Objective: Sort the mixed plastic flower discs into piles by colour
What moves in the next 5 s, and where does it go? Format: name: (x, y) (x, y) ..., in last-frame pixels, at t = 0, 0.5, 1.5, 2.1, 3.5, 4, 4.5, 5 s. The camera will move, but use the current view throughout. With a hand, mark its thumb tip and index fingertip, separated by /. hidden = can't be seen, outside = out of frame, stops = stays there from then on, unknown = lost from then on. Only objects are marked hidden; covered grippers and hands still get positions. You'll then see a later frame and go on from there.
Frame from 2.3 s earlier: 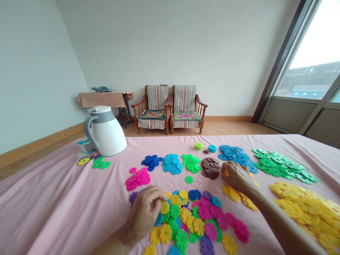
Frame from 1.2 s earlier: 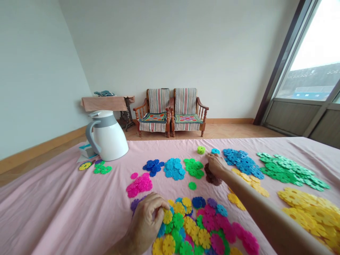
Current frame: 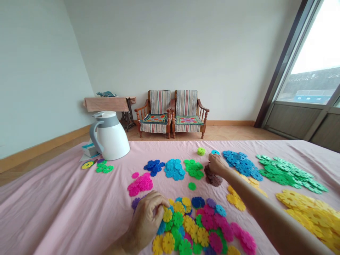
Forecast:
small brown disc: (213, 161) (219, 166) hidden hidden hidden hidden hidden hidden
left hand: (159, 206)/(168, 211) (160, 206)/(169, 210) (162, 206)/(171, 211) (168, 207)/(177, 206) (163, 214)/(168, 213) (164, 207)/(170, 207) (162, 205)/(168, 199) (179, 217)/(177, 222)
right hand: (206, 162)/(207, 159) (217, 167)/(214, 168) (215, 213)/(209, 206) (211, 208)/(209, 209) (202, 198)/(203, 205) (201, 196)/(198, 199) (199, 196)/(193, 195) (189, 222)/(186, 219)

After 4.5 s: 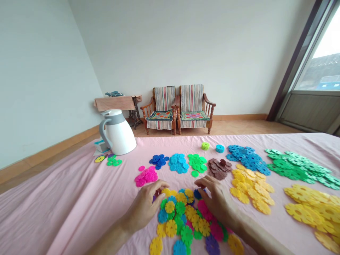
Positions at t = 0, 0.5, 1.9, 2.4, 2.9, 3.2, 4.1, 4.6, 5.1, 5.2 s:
pink flower disc: hidden hidden (203, 204) (193, 205) (146, 173) hidden hidden hidden hidden hidden
pink flower disc: hidden hidden hidden hidden hidden hidden (199, 195) (152, 169) (143, 167) hidden
left hand: (165, 194)/(171, 190) (180, 205)/(178, 210) (157, 182)/(158, 183) (188, 207)/(188, 204) (149, 175)/(149, 178) (155, 177)/(155, 177) (200, 197)/(205, 199) (155, 167)/(155, 168) (147, 168)/(146, 166) (156, 170)/(157, 169)
right hand: (201, 188)/(195, 187) (190, 210)/(187, 207) (209, 209)/(205, 206) (201, 207)/(198, 204) (237, 204)/(245, 216) (249, 221)/(260, 236) (242, 221)/(244, 230) (219, 196)/(220, 204) (238, 196)/(245, 209) (237, 197)/(245, 210)

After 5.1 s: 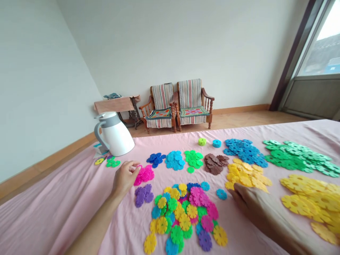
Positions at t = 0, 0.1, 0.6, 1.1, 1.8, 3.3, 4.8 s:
pink flower disc: hidden hidden (199, 196) (158, 167) hidden hidden hidden
pink flower disc: hidden hidden hidden hidden hidden (193, 196) (153, 170)
left hand: (142, 167)/(142, 165) (151, 169)/(152, 168) (201, 204)/(205, 200) (157, 167)/(161, 168) (195, 200)/(199, 192) (194, 202)/(199, 194) (158, 169)/(161, 170)

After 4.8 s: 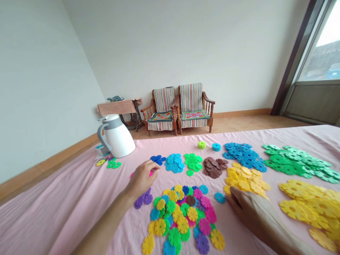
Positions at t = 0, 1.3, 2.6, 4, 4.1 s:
left hand: (158, 171)/(161, 172) (150, 169)/(151, 170) (207, 205)/(212, 204) (170, 181)/(173, 182) (189, 196)/(193, 196)

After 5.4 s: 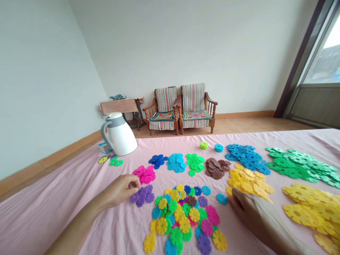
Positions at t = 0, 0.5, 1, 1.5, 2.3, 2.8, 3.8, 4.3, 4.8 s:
purple flower disc: (202, 202) (202, 202) (202, 200) (172, 189) hidden hidden hidden hidden hidden
large purple flower disc: (204, 244) (204, 244) (204, 244) (204, 244) (204, 244) (202, 235) hidden hidden hidden
left hand: (139, 188)/(141, 190) (187, 198)/(193, 201) (200, 202)/(206, 200) (167, 188)/(173, 190) (179, 215)/(183, 218) (205, 250)/(210, 239) (151, 202)/(157, 202) (180, 205)/(185, 210) (174, 197)/(177, 202)

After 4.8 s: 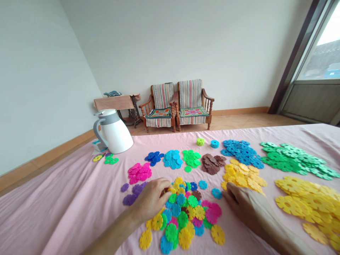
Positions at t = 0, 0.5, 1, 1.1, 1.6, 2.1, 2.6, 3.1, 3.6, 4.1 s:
left hand: (170, 193)/(173, 198) (170, 193)/(174, 195) (174, 191)/(181, 187) (174, 189)/(180, 188) (175, 186)/(181, 187) (191, 206)/(195, 207) (174, 184)/(176, 186) (157, 175)/(159, 175) (143, 178)/(144, 178) (143, 178)/(144, 178)
right hand: (225, 191)/(234, 202) (225, 190)/(234, 202) (225, 191)/(234, 202) (225, 191)/(234, 202) (218, 193)/(225, 203) (206, 206)/(207, 213) (207, 203)/(202, 203) (196, 207)/(189, 207) (250, 175)/(247, 172) (222, 243)/(225, 233)

